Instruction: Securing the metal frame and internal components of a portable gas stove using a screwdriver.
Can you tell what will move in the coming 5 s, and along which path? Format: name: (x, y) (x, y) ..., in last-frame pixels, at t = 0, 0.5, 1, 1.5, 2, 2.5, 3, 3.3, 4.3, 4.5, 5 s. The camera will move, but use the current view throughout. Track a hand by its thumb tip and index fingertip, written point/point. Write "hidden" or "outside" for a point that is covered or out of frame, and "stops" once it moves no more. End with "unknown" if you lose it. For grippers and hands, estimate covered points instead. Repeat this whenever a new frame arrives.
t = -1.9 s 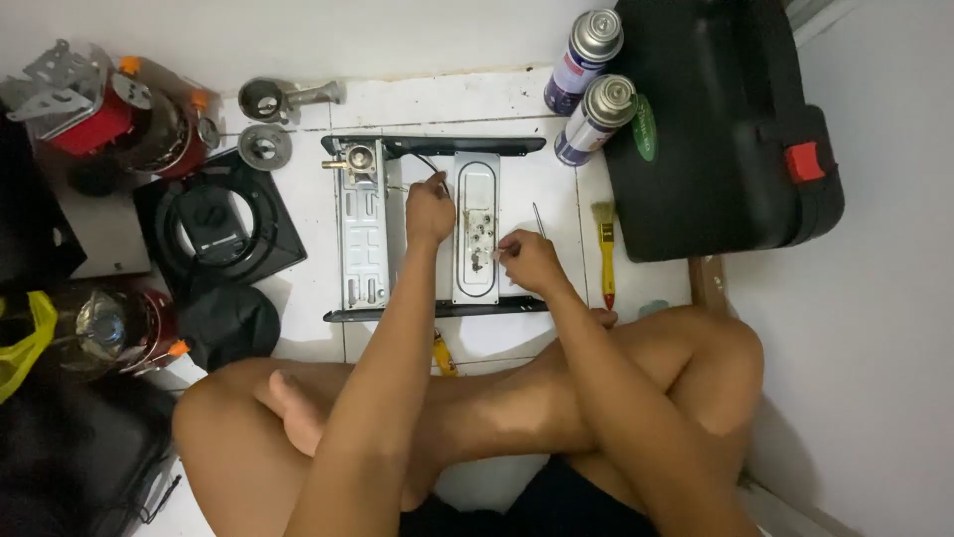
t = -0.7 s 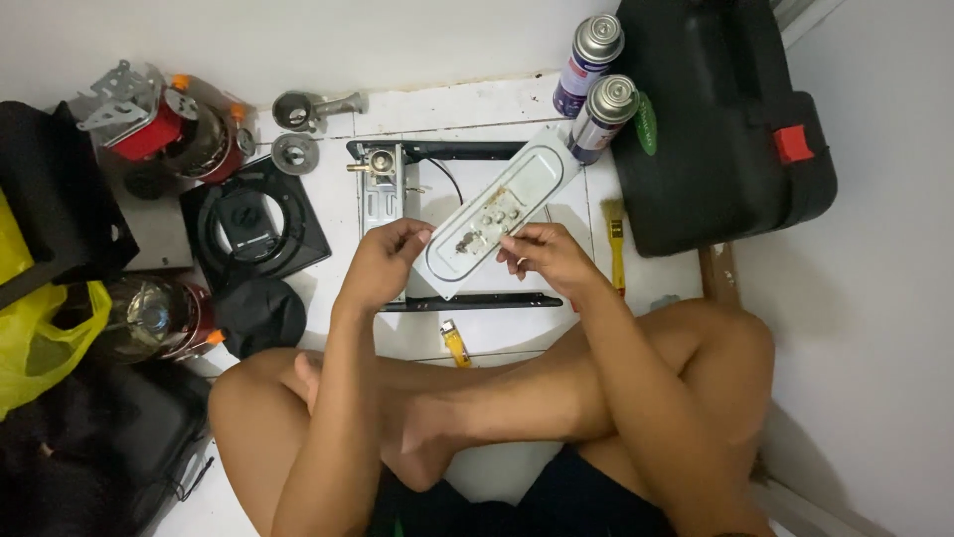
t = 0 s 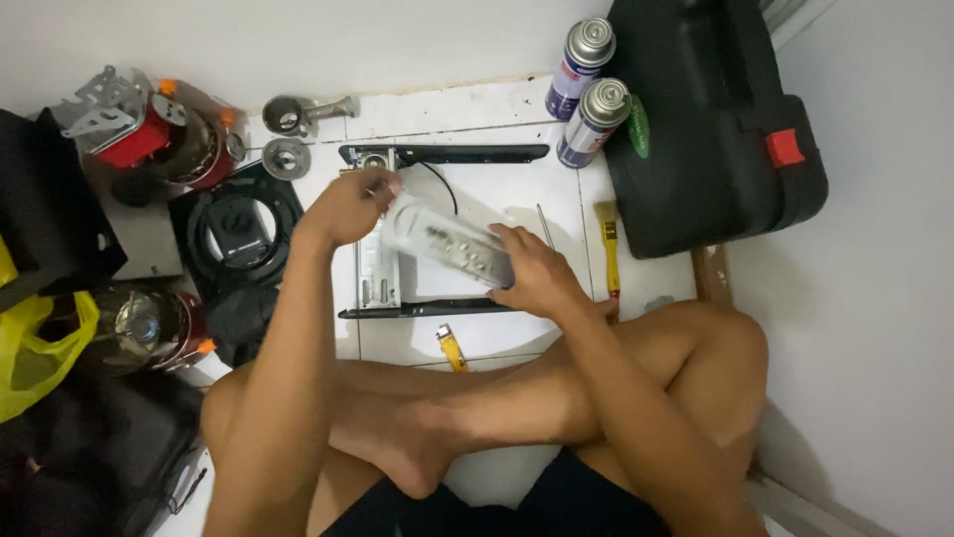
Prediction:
silver oval-embossed metal plate: (452, 242) (494, 229) (479, 219) (477, 227) (483, 223) (463, 228) (463, 229) (460, 227) (466, 227) (468, 233) (475, 232)
gas stove frame with black side rails: (416, 231) (416, 231) (416, 231) (416, 231) (416, 231) (416, 231) (416, 231) (416, 231) (416, 231) (416, 231) (435, 232)
left hand: (389, 191)/(393, 182) (441, 251)/(448, 245) (448, 250)/(451, 241) (442, 196)/(435, 192) (443, 180)/(441, 186) (455, 182)/(459, 183) (429, 238)/(433, 227) (460, 241)/(440, 214) (502, 312)/(490, 268) (476, 267)/(468, 240) (466, 191)/(462, 164)
right hand: (496, 298)/(495, 229) (477, 259)/(519, 239) (459, 256)/(502, 218) (458, 260)/(505, 217) (462, 252)/(513, 217) (451, 248)/(498, 221) (490, 221)/(484, 217) (478, 224)/(478, 217) (544, 198)/(547, 187) (529, 241)/(537, 240) (471, 319)/(487, 337)

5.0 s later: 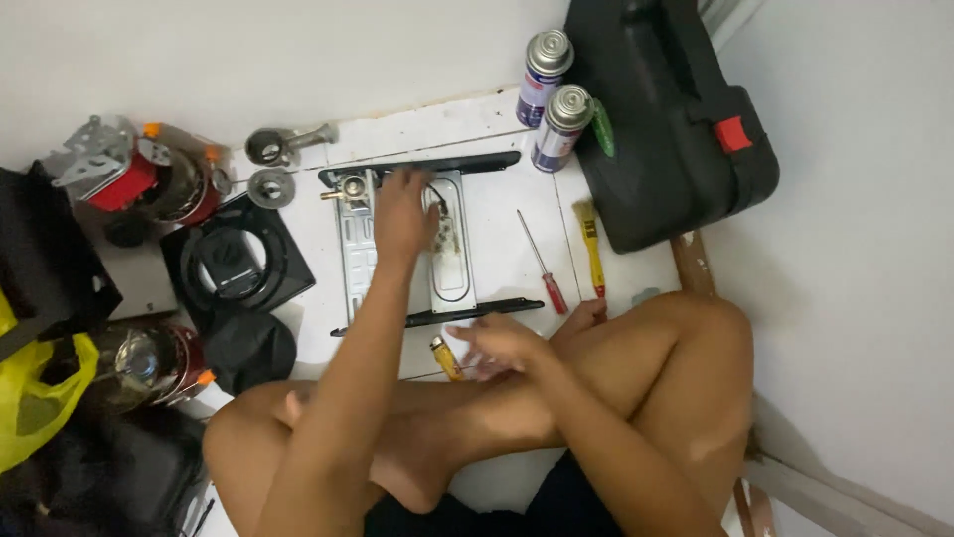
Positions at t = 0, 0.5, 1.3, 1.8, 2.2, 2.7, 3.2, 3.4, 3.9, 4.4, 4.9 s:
silver oval-embossed metal plate: (447, 243) (444, 235) (427, 190) (406, 171) (425, 213) (417, 249) (416, 261) (414, 261) (402, 258) stops
gas stove frame with black side rails: (408, 246) (417, 234) (416, 210) (404, 190) (422, 213) (416, 218) (435, 223) (439, 225) (437, 229) (436, 239) (438, 240)
left hand: (435, 205)/(428, 179) (417, 179)/(417, 164) (366, 170)/(357, 129) (319, 241)/(314, 160) (326, 300)/(332, 276) (303, 248)/(331, 229) (362, 227)/(357, 215) (351, 230)/(357, 213) (355, 220)/(363, 199) (394, 346)/(404, 324) (399, 333)/(410, 325)
right hand: (449, 328)/(468, 345) (453, 288)/(455, 307) (472, 252)/(488, 255) (481, 248)/(485, 211) (500, 259)/(498, 185) (508, 294)/(504, 216) (484, 329)/(479, 264) (478, 336)/(470, 288) (443, 325)/(428, 298) (490, 273)/(532, 239) (489, 282)/(522, 244)

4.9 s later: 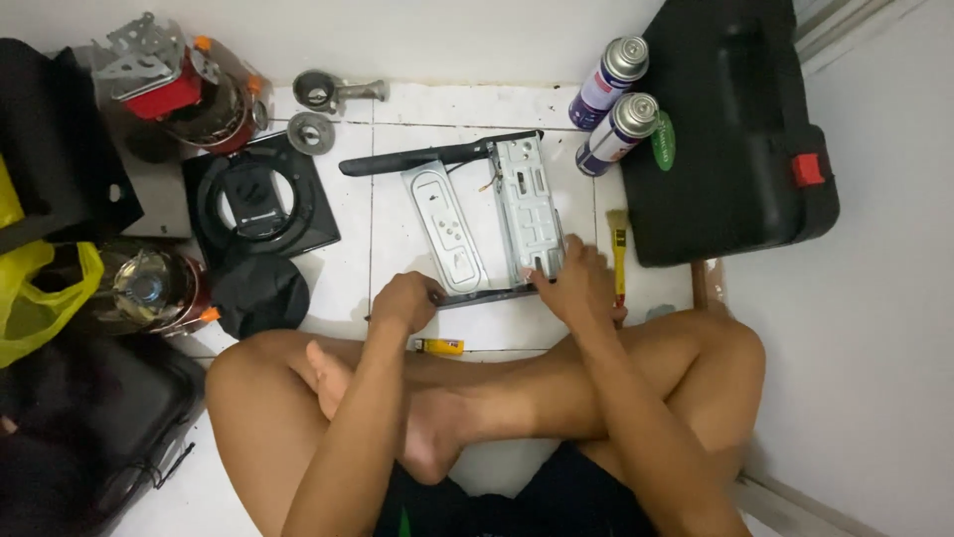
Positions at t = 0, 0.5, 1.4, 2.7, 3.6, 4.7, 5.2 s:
silver oval-embossed metal plate: (446, 228) (446, 228) (459, 220) (460, 232) (469, 238) stops
gas stove frame with black side rails: (489, 219) (502, 220) (502, 220) (516, 229) stops
red-handled screwdriver: (582, 274) (582, 274) (582, 274) hidden (592, 284) (613, 250) (611, 292)
left hand: (430, 305)/(441, 299) (442, 310)/(448, 300) (443, 263)/(450, 257) (459, 324)/(446, 270) (333, 205)/(337, 196) (330, 177)/(328, 180) (465, 291)/(464, 284)
right hand: (534, 269)/(571, 238) (461, 260)/(479, 243) (469, 249)/(470, 248) (559, 293)/(584, 233) (593, 292)/(605, 297) (615, 256)/(627, 256) (671, 275)/(651, 270)

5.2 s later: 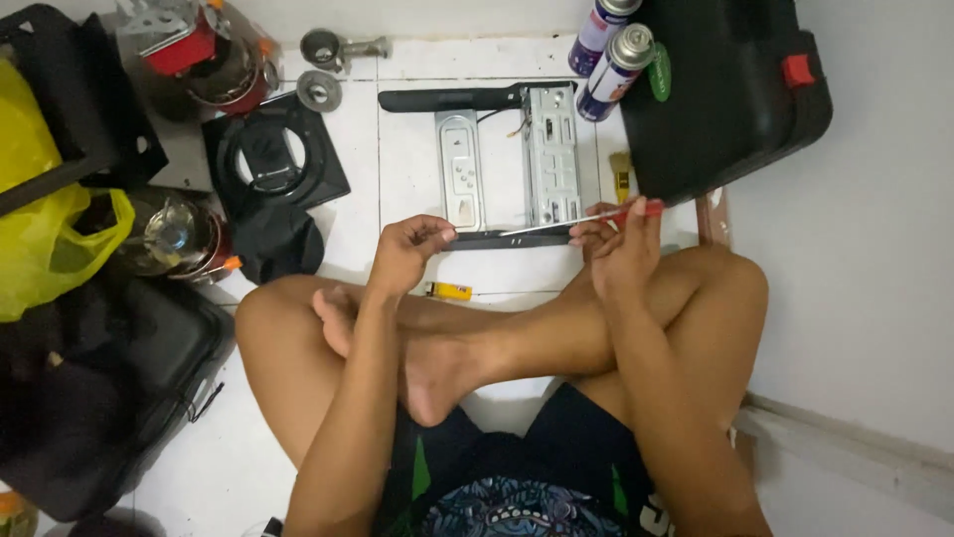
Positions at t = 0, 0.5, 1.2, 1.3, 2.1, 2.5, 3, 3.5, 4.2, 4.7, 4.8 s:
silver oval-embossed metal plate: (461, 172) (461, 172) (461, 172) (461, 172) (461, 172) (461, 172) (446, 187) (446, 183) (450, 182) (452, 174) (452, 174)
red-handled screwdriver: (587, 219) (549, 217) (553, 215) (552, 216) (541, 218) (538, 216) (545, 208) (551, 198) stops
small screw: hidden (469, 230) (467, 224) (466, 223) (462, 222) (459, 221) (468, 208) stops
left hand: (452, 236)/(451, 231) (465, 240)/(468, 233) (465, 230)/(462, 214) (465, 230)/(462, 213) (459, 222)/(459, 209) (457, 222)/(458, 207) (429, 209)/(424, 204) (430, 211)/(423, 220) (437, 210)/(430, 204) (440, 207)/(438, 201) (440, 207)/(438, 201)
right hand: (648, 204)/(630, 203) (577, 208)/(586, 202) (589, 207)/(593, 204) (587, 207)/(593, 204) (574, 212)/(584, 204) (569, 212)/(579, 204) (576, 210)/(586, 202) (584, 202)/(593, 193) stops

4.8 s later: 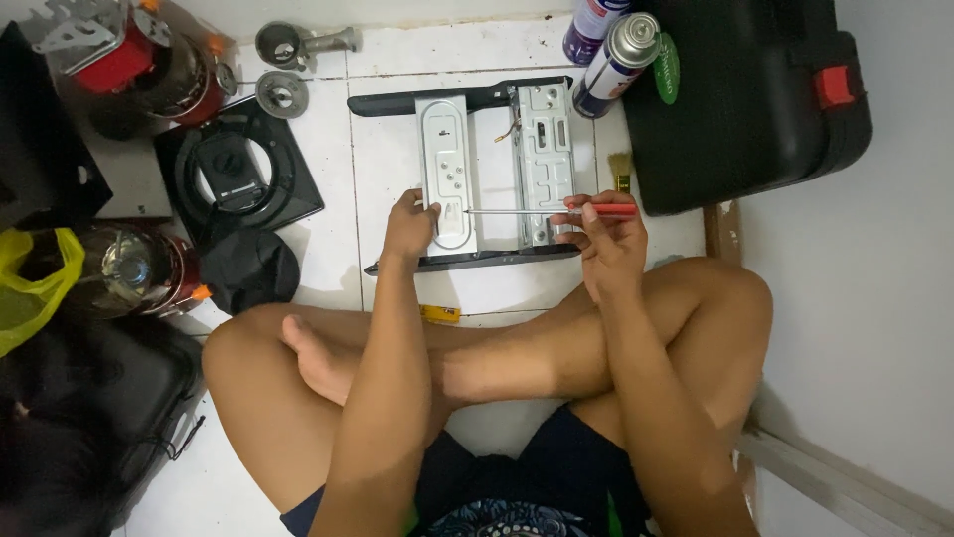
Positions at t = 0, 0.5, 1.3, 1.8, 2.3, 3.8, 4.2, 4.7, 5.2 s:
red-handled screwdriver: (555, 210) (557, 220) (548, 234) (554, 229) (520, 247) (478, 239) (479, 243) stops
small screw: (467, 210) (473, 231) hidden hidden (456, 287) (404, 228) (404, 240) (413, 237) (412, 240)
left hand: (433, 206)/(431, 197) (453, 212)/(428, 195) (454, 210)/(435, 189) (455, 210)/(434, 188) (458, 210)/(436, 188) (440, 208)/(439, 192) (439, 208)/(437, 190) (436, 205)/(435, 188) (431, 202)/(430, 183)
right hand: (592, 209)/(601, 201) (586, 208)/(596, 202) (552, 226)/(566, 215) (564, 218)/(572, 208) (541, 227)/(545, 221) (525, 235)/(518, 236) (530, 233)/(522, 234) (540, 234)/(529, 233) (540, 233)/(529, 233)

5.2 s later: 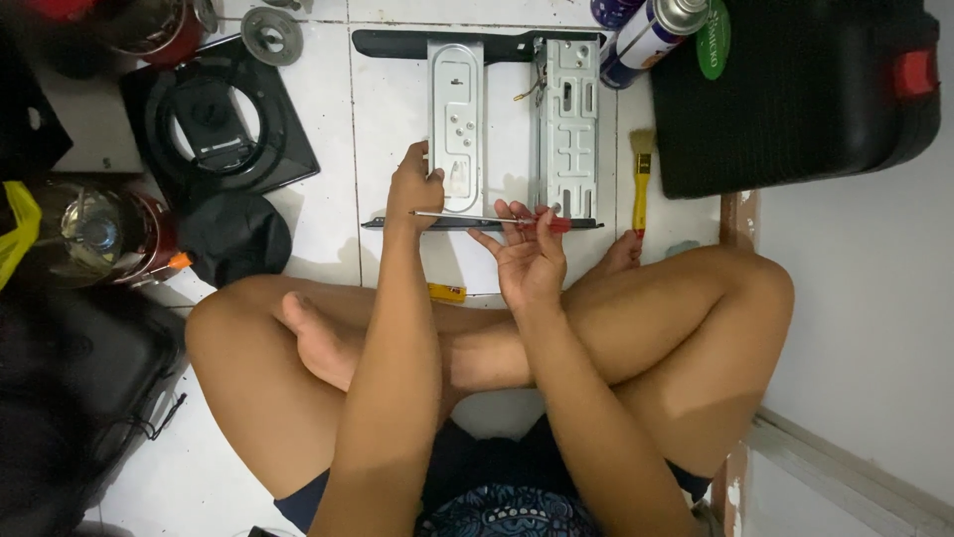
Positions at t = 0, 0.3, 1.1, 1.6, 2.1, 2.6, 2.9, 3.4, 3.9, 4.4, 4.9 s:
red-handled screwdriver: (495, 219) (495, 218) (496, 219) (546, 212) (596, 184) (590, 188) stops
small screw: (413, 212) (413, 211) (415, 212) (453, 200) (498, 185) (494, 193) stops
left hand: (434, 168)/(432, 146) (437, 168)/(433, 147) (437, 170)/(434, 149) (434, 166)/(432, 145) (437, 167)/(435, 154) (435, 169)/(432, 158) (438, 169)/(431, 160) (441, 172)/(438, 165) stops
right hand: (555, 211)/(543, 210) (553, 210)/(544, 209) (555, 212)/(544, 210) (602, 197)/(591, 199) (656, 176)/(654, 173) (647, 176)/(644, 171) stops

